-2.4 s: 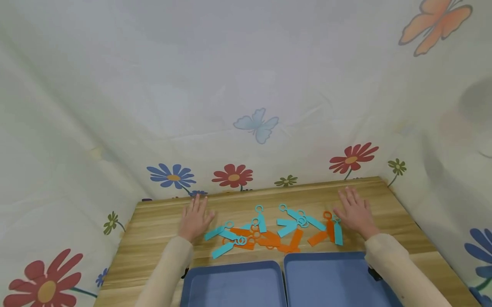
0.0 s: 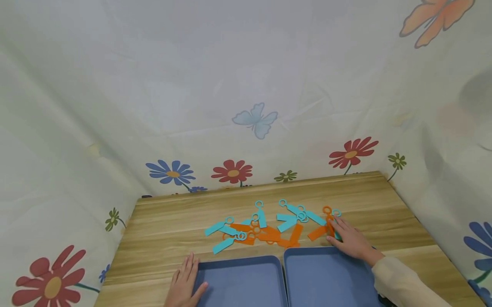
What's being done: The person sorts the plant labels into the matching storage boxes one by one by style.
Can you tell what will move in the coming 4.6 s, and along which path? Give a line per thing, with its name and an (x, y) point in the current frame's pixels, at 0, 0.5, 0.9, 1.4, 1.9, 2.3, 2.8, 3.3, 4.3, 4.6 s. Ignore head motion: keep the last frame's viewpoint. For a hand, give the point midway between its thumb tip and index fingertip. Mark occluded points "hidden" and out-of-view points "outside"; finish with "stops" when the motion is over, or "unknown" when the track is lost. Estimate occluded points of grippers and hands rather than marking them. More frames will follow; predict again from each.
turquoise plant label: (337, 234) (337, 234) (337, 234) (337, 234) (337, 234) (337, 234) (337, 224) (338, 224) (335, 220) (329, 222)
right hand: (321, 227) (319, 226) (317, 226) (330, 215) (333, 219) (332, 221) (331, 225) (332, 223) (331, 214) (324, 217)

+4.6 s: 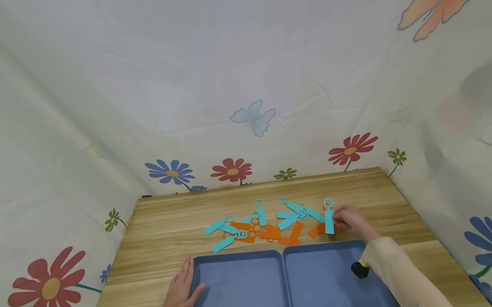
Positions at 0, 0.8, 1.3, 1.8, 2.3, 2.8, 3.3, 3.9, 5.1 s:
turquoise plant label: (329, 219) (315, 254) (315, 276) stops
right hand: (324, 214) (308, 244) (308, 265) (309, 268) (310, 269) (312, 264) (311, 234) (319, 216) (325, 219)

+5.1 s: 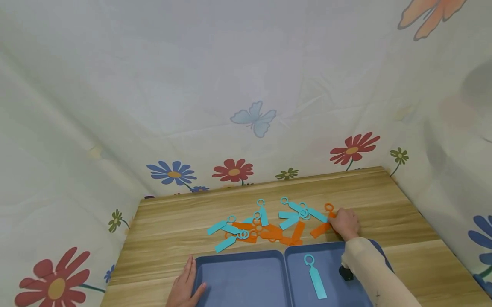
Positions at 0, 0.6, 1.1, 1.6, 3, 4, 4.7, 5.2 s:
orange plant label: (333, 217) (332, 217) (333, 218) (334, 221) (301, 220) (273, 257) (258, 280) (253, 285)
right hand: (327, 219) (326, 222) (328, 222) (333, 219) (297, 215) (269, 251) (255, 273) (250, 279)

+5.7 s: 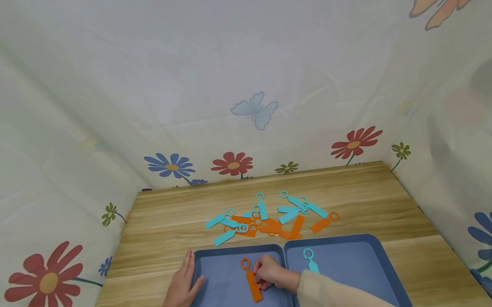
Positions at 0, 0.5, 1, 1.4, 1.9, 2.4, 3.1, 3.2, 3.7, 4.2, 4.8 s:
orange plant label: (322, 224) (322, 224) (322, 224) (322, 224) (322, 224) (322, 224) (322, 224) (322, 224) (322, 224) (309, 222) (312, 223)
right hand: (250, 276) (251, 275) (252, 274) (252, 268) (264, 233) (288, 218) (311, 220) (312, 220) (311, 221) (313, 221) (318, 219)

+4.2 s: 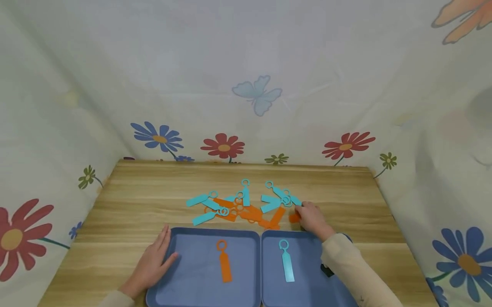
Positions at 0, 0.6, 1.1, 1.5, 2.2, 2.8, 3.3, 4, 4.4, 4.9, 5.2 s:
orange plant label: (296, 217) (299, 218) (307, 204) (301, 198) (278, 203) (259, 218) (246, 234) (231, 254) (229, 265) stops
right hand: (294, 215) (299, 214) (303, 202) (298, 195) (277, 198) (257, 213) (243, 227) (229, 245) (225, 256) (227, 258) (229, 257)

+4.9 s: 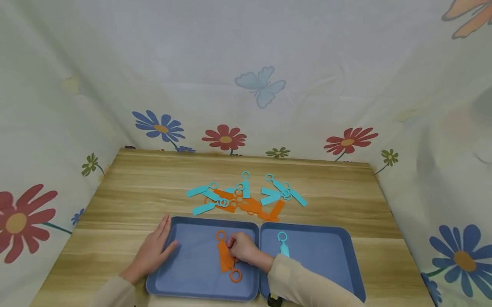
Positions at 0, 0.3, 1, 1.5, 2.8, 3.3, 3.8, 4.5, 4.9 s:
right hand: (227, 249) (229, 248) (228, 246) (237, 222) (289, 192) (292, 196) (294, 199) (296, 196) (296, 194)

